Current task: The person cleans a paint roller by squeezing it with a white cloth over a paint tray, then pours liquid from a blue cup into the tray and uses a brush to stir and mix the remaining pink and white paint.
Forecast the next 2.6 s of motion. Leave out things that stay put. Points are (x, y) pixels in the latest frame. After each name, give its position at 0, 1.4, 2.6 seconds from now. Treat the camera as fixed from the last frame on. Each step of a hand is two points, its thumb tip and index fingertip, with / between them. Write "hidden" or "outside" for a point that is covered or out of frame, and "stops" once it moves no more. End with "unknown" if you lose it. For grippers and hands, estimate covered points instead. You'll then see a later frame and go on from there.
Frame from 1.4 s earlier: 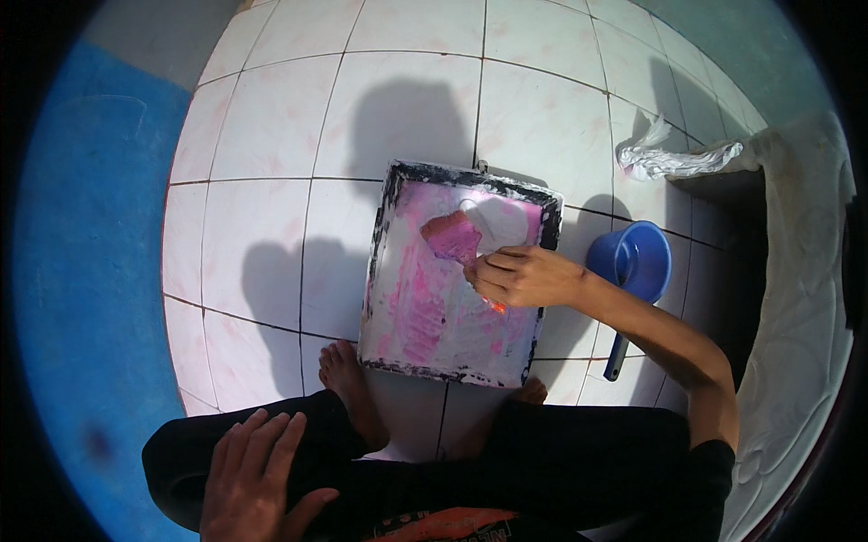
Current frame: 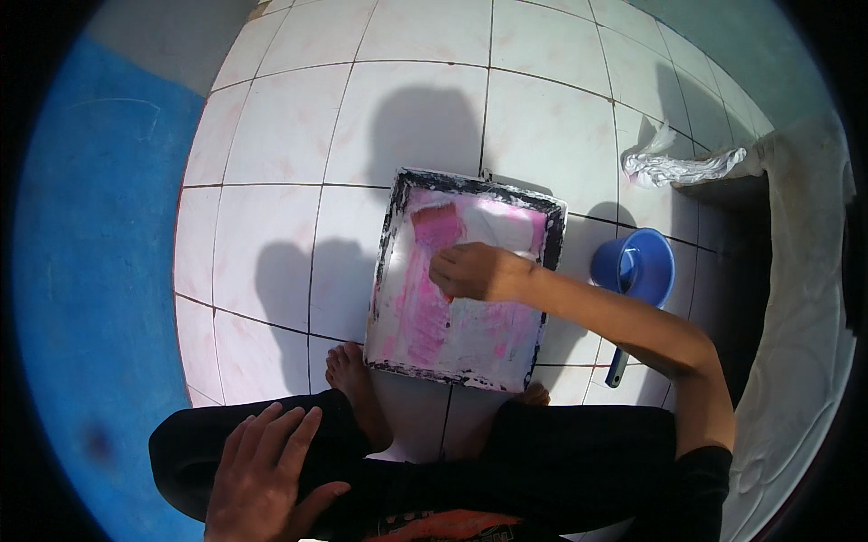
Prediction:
paintbrush with orange handle: (439, 241) (457, 231) (505, 216)
right hand: (446, 297)/(446, 276) (476, 271)/(476, 263) (517, 216)/(522, 213)

